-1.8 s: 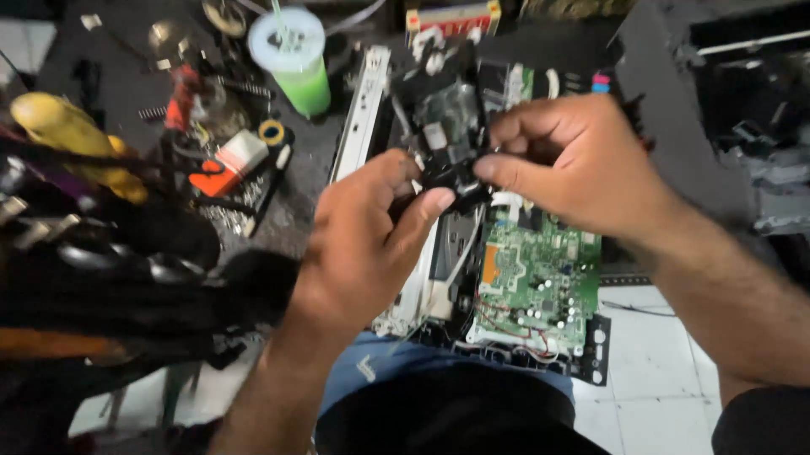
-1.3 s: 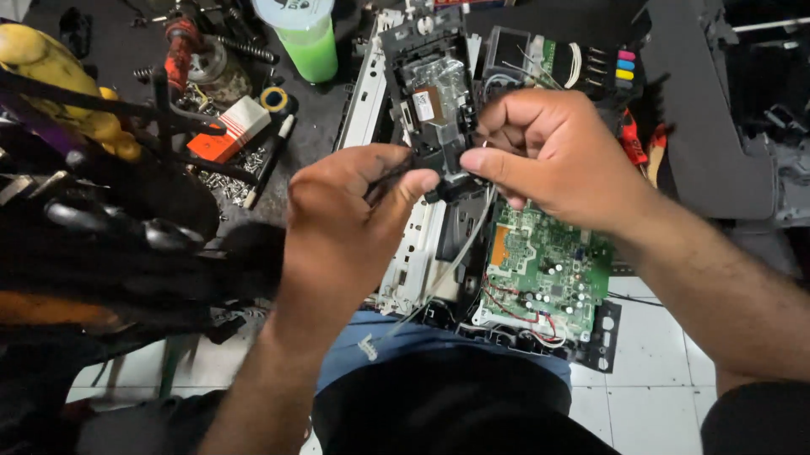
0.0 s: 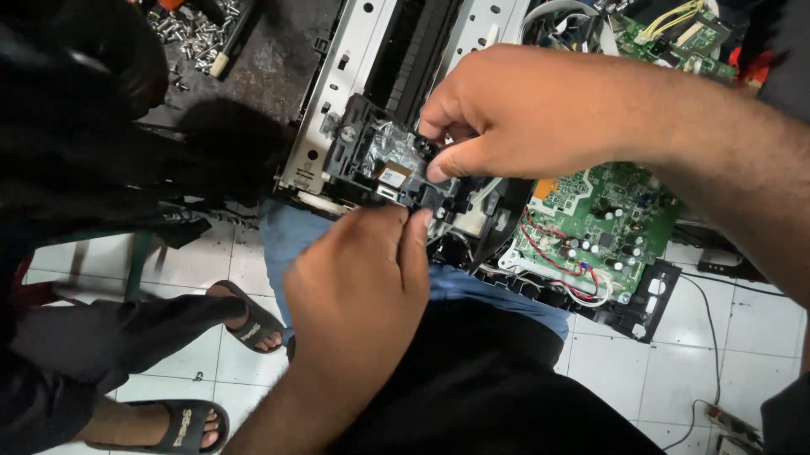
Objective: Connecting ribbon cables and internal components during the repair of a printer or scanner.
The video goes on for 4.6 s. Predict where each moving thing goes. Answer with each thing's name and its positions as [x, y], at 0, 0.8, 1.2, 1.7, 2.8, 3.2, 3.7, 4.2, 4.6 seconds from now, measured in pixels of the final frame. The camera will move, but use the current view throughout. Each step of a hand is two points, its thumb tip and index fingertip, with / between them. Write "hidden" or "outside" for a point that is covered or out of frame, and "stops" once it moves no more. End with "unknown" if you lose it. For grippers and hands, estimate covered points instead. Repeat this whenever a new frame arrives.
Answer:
black printhead carriage: [392, 158] [384, 182] [381, 183] [390, 189] [393, 183] [390, 182] [400, 183] [378, 172] [377, 180]
translucent ink tubes with white connector: [481, 196] [448, 239] [447, 243] [483, 271] [480, 252] [475, 255] [441, 261] [420, 274] [420, 274]
thin black drive belt: hidden [411, 243] [401, 257] [423, 265] [421, 247] [417, 250] [383, 246] [385, 258] [385, 258]
left hand: [420, 217]/[399, 251] [421, 262]/[402, 238] [403, 295]/[375, 249] [422, 295]/[465, 314] [425, 300]/[424, 264] [424, 311]/[417, 254] [364, 282]/[356, 253] [337, 157]/[287, 164] [306, 158]/[295, 178]
right hand: [429, 173]/[470, 180] [431, 185]/[482, 173] [429, 188]/[471, 185] [435, 194]/[471, 190] [443, 199]/[479, 184] [440, 195]/[440, 170] [451, 196]/[432, 168] [430, 250]/[411, 144] [424, 243]/[411, 152]

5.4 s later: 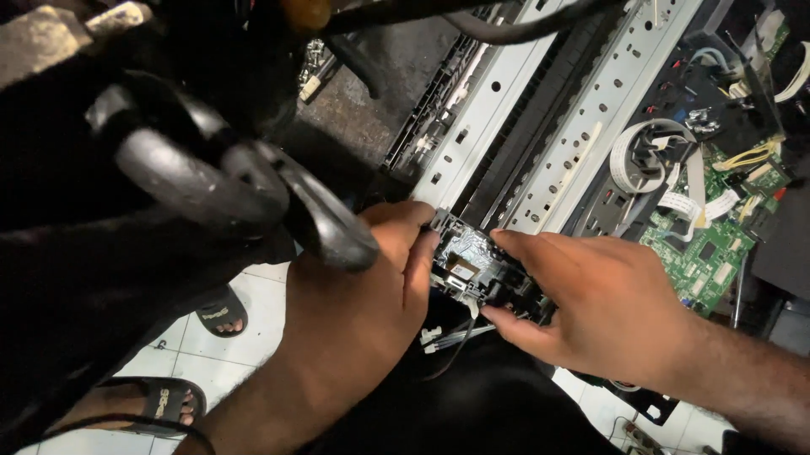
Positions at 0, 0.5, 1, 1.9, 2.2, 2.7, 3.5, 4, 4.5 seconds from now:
black printhead carriage: [471, 263] [479, 262] [488, 263] [515, 280] [521, 283] [522, 285] [490, 277] [500, 287] [498, 267]
left hand: [427, 240]/[427, 212] [438, 238]/[427, 230] [420, 254]/[463, 206] [487, 238]/[497, 244] [487, 230]/[492, 246] [485, 226]/[492, 253] [449, 257]/[479, 237] [435, 250]/[461, 266] [477, 265]/[515, 225]
right hand: [488, 314]/[499, 238] [492, 313]/[493, 229] [501, 339]/[490, 227] [511, 320]/[534, 273] [511, 316]/[539, 277] [497, 313]/[529, 269] [499, 328]/[522, 261] [493, 316]/[512, 248] [499, 311]/[512, 239]

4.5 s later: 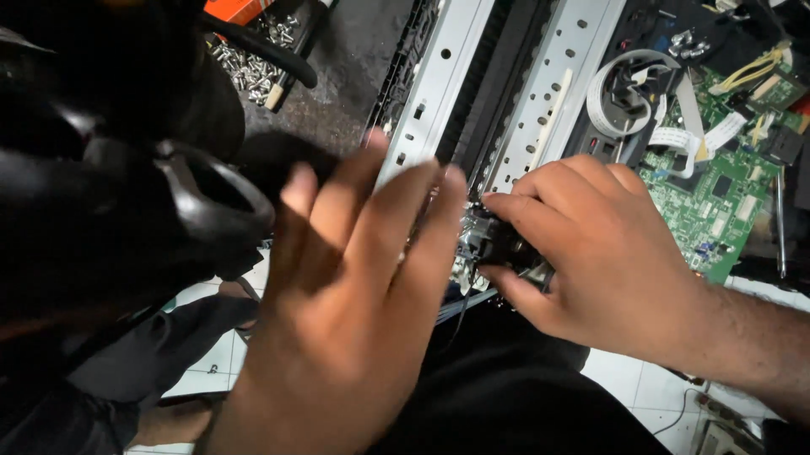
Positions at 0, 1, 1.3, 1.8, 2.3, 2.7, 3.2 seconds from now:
black printhead carriage: [481, 238] [480, 192] [488, 158] stops
translucent ink tubes with white connector: [466, 302] [466, 302] [466, 302] [466, 302] [479, 319] [509, 322] [538, 286]
thin black drive belt: [458, 321] [458, 321] [458, 321] [458, 321] [460, 291] [473, 269] [486, 245]
left hand: [419, 228]/[453, 180] [392, 358]/[395, 308] [407, 355]/[405, 293] [445, 342]/[437, 325] [435, 323]/[435, 307] [457, 326]/[450, 295] [462, 326]/[470, 271]
right hand: [493, 283]/[491, 206] [499, 242]/[499, 163] [511, 206]/[515, 129] [557, 243]/[576, 157] [510, 324]/[506, 301] [529, 345]/[524, 316] [597, 205]/[616, 196]

